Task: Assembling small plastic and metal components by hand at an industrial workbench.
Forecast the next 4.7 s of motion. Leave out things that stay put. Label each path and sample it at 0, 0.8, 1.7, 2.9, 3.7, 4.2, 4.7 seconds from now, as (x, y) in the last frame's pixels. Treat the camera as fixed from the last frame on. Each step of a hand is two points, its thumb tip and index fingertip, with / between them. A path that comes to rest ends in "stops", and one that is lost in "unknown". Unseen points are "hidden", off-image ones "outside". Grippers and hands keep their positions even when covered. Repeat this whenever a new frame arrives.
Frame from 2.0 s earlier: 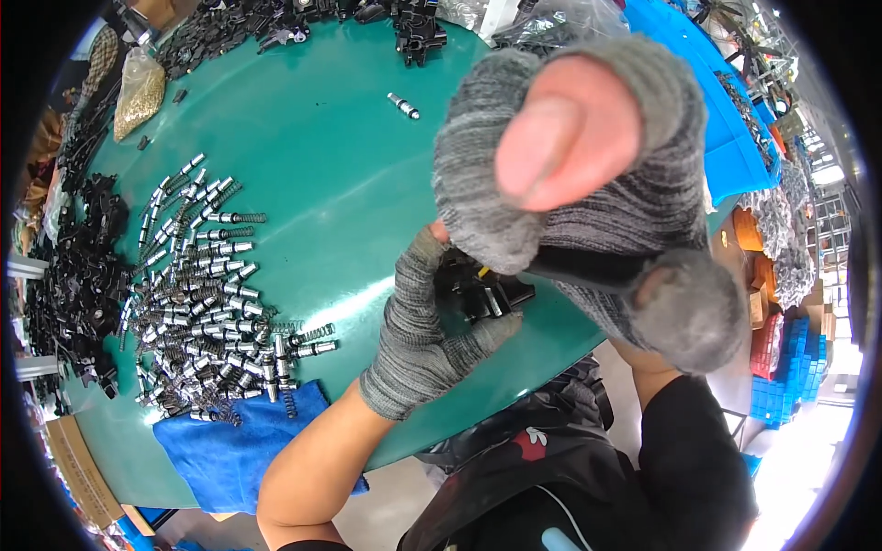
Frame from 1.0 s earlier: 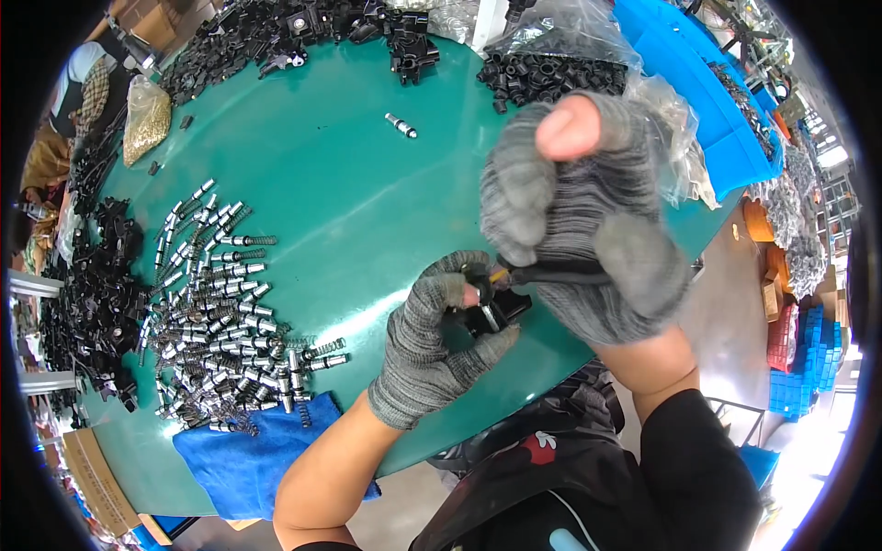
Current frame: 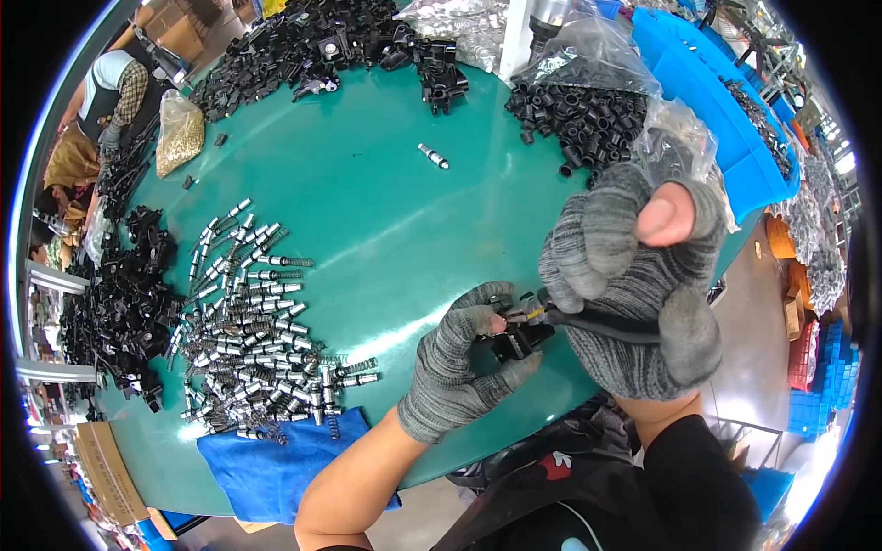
black-handled circlip pliers: (586, 321) (521, 242) (491, 244) hidden hidden hidden hidden
black brake cylinder housing: (518, 337) (207, 307) hidden hidden hidden hidden hidden
left hand: (531, 366)/(497, 324) (197, 293)/(174, 288) unknown
right hand: (700, 313)/(646, 198) (553, 155)/(516, 154) (498, 156)/(480, 166) (470, 173)/(456, 165) (471, 166)/(452, 172) (464, 162)/(448, 168) (484, 169)/(467, 183)

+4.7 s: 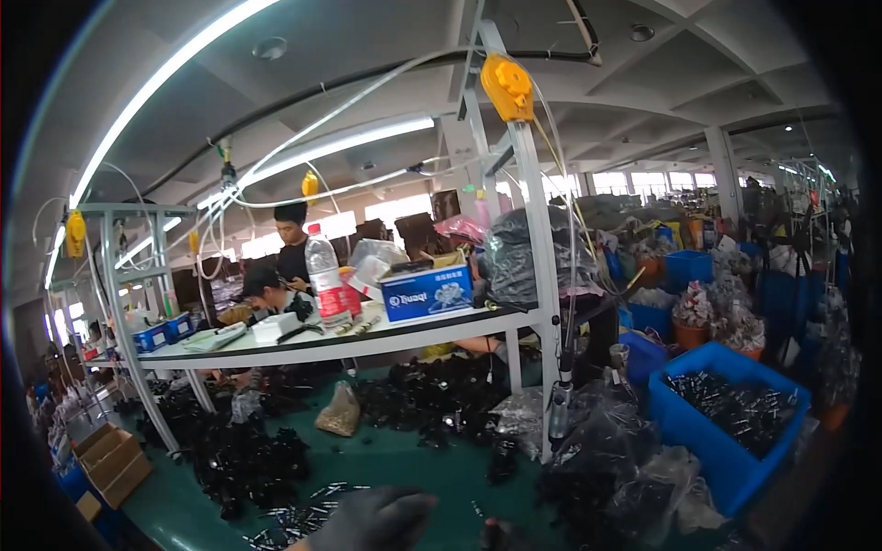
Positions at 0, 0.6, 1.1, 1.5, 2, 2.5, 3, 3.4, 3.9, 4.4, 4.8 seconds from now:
black-handled circlip pliers: hidden hidden hidden hidden hidden hidden outside outside (550, 545) outside outside
black brake cylinder housing: (502, 466) (493, 470) (483, 504) (473, 533) outside outside outside outside outside outside outside
left hand: (429, 528)/(431, 497) (494, 487)/(486, 465) outside outside outside outside outside outside outside outside outside
right hand: (509, 519)/(496, 525) (520, 521)/(504, 521) (396, 509)/(402, 504) (383, 512)/(388, 505) outside outside (600, 541)/(599, 526) (585, 539)/(588, 522) (559, 534)/(573, 513) outside outside

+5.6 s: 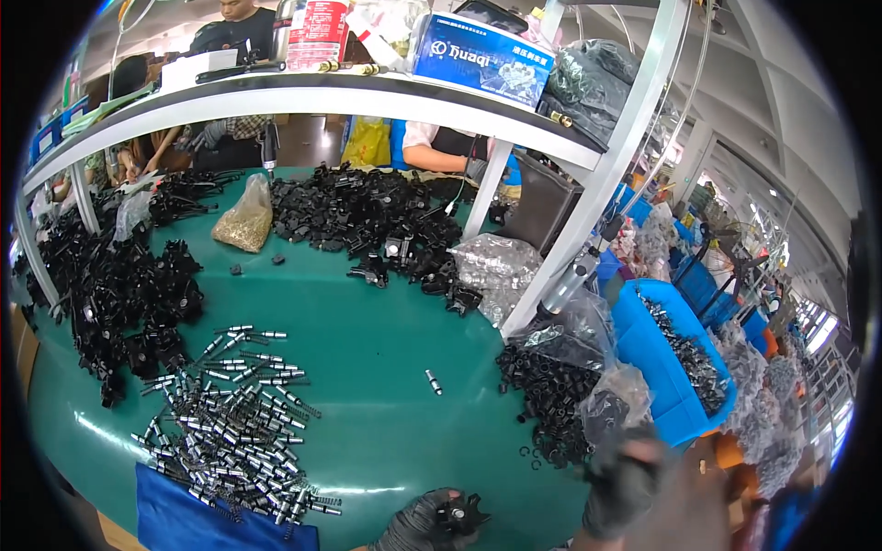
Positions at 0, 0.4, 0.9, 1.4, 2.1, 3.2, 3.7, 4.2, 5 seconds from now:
black-handled circlip pliers: hidden hidden hidden (512, 517) (510, 504) (512, 509) (462, 473) (464, 470) (466, 464)
black brake cylinder housing: (462, 517) (456, 513) (449, 506) (452, 507) (458, 513) (459, 512) (315, 421) hidden hidden
black brake cylinder housing: (369, 273) (369, 273) (369, 273) (369, 273) (369, 273) (369, 273) (369, 273) (369, 273) (428, 461)
left hand: (466, 531)/(461, 494) (466, 538)/(456, 495) (456, 519)/(449, 479) (465, 527)/(457, 474) (461, 532)/(459, 497) (460, 528)/(456, 501) (341, 432)/(326, 405) (348, 319)/(341, 271) (419, 467)/(416, 426)
right hand: (620, 467)/(616, 451) (522, 425)/(530, 419) (476, 498)/(466, 484) (534, 522)/(501, 481) (543, 507)/(532, 465) (524, 505)/(518, 494) (487, 418)/(464, 414) (436, 435)/(409, 433) (483, 404)/(458, 401)

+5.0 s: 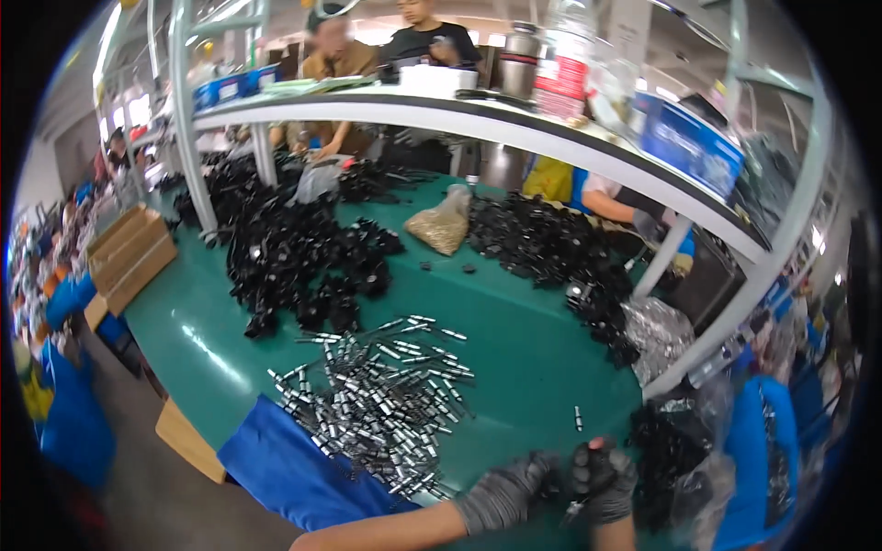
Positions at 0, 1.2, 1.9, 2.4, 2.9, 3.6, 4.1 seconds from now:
black-handled circlip pliers: (580, 496) (605, 526) (625, 526) (644, 491) (641, 488) (627, 481) (590, 536)
black brake cylinder housing: (549, 485) (535, 509) (521, 516) (534, 529) (529, 530) (528, 524) (533, 532)
metal piston with spring: hidden (580, 507) (516, 508) hidden hidden (526, 518) hidden
left hand: (535, 488)/(552, 452) (540, 539)/(552, 486) (516, 541)/(528, 479) (519, 548)/(552, 512) (517, 548)/(548, 512) (527, 548)/(539, 500) outside/(542, 514)
right hand: (617, 448)/(598, 440) (597, 520)/(600, 502) (607, 536)/(627, 516) (674, 477)/(675, 458) (676, 484)/(672, 459) (637, 471)/(651, 455) outside/(625, 518)

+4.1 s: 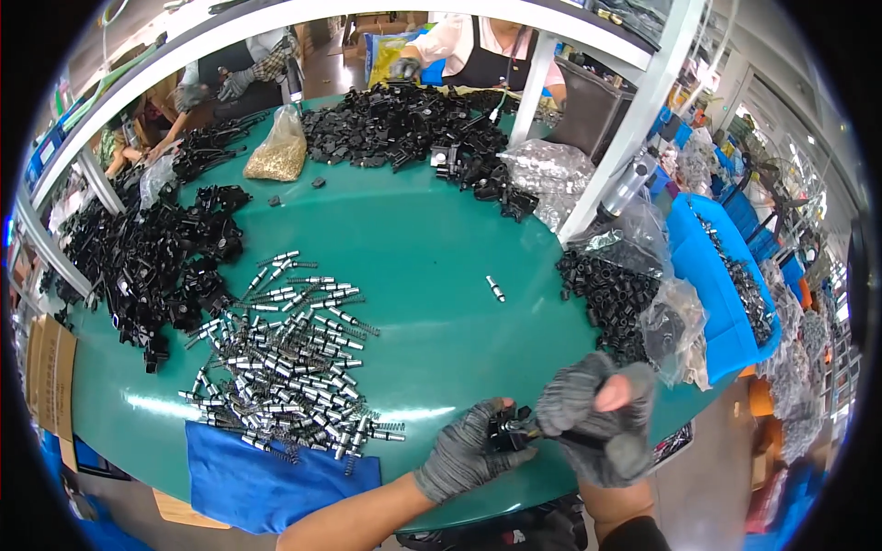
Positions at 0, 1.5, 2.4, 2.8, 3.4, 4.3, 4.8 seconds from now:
black-handled circlip pliers: (571, 437) (552, 420) (552, 420) (587, 416) (597, 413) (566, 410) (564, 373)
black brake cylinder housing: (509, 430) (510, 426) (509, 423) (511, 425) (512, 425) (516, 430) (389, 338)
left hand: (529, 455)/(509, 406) (526, 454)/(509, 387) (524, 453)/(507, 382) (519, 450)/(512, 394) (523, 450)/(509, 416) (526, 447)/(510, 416) (418, 344)/(386, 311)
right hand: (632, 456)/(606, 398) (537, 426)/(534, 404) (529, 423)/(520, 412) (641, 398)/(585, 328) (678, 442)/(658, 369) (610, 376)/(621, 338) (603, 320)/(575, 308)

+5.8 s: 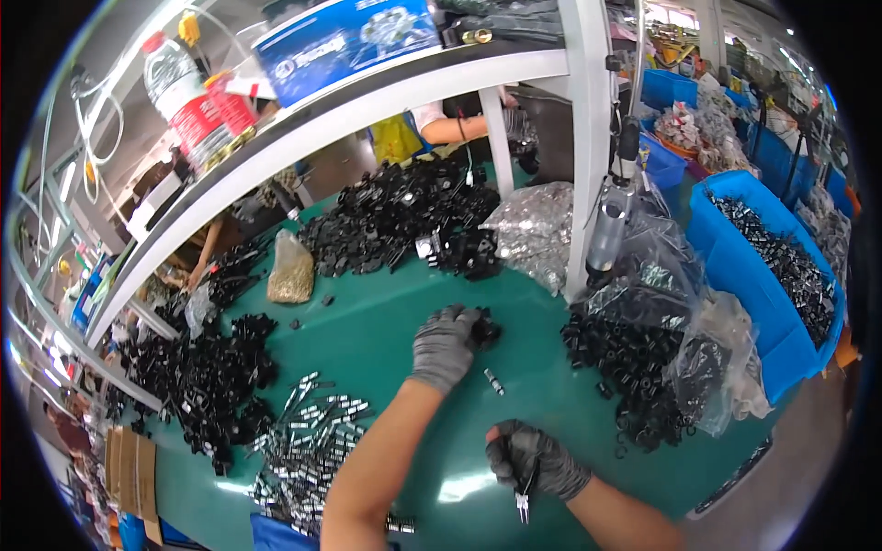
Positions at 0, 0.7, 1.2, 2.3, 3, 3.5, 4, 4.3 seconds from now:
black-handled circlip pliers: (525, 485) (501, 448) hidden (521, 516) (634, 452) (608, 450) (600, 445) (583, 432)
black brake cylinder housing: (482, 331) (426, 519) hidden (456, 542) (491, 536) (473, 526) stops
small black circlip: hidden hidden hidden hidden (611, 465) (574, 465) (567, 462) (559, 453)
left hand: (466, 338)/(469, 309) (515, 496)/(495, 477) (524, 508)/(510, 490) (516, 538)/(495, 491) (512, 533)/(509, 505) (506, 537)/(485, 492) (508, 542)/(490, 493) (509, 545)/(492, 495)
right hand: (518, 436)/(492, 437) (449, 423)/(455, 414) (408, 418)/(405, 402) (495, 517)/(491, 505) (661, 425)/(654, 398) (643, 423)/(637, 392) (631, 423)/(630, 384) (597, 417)/(602, 371)

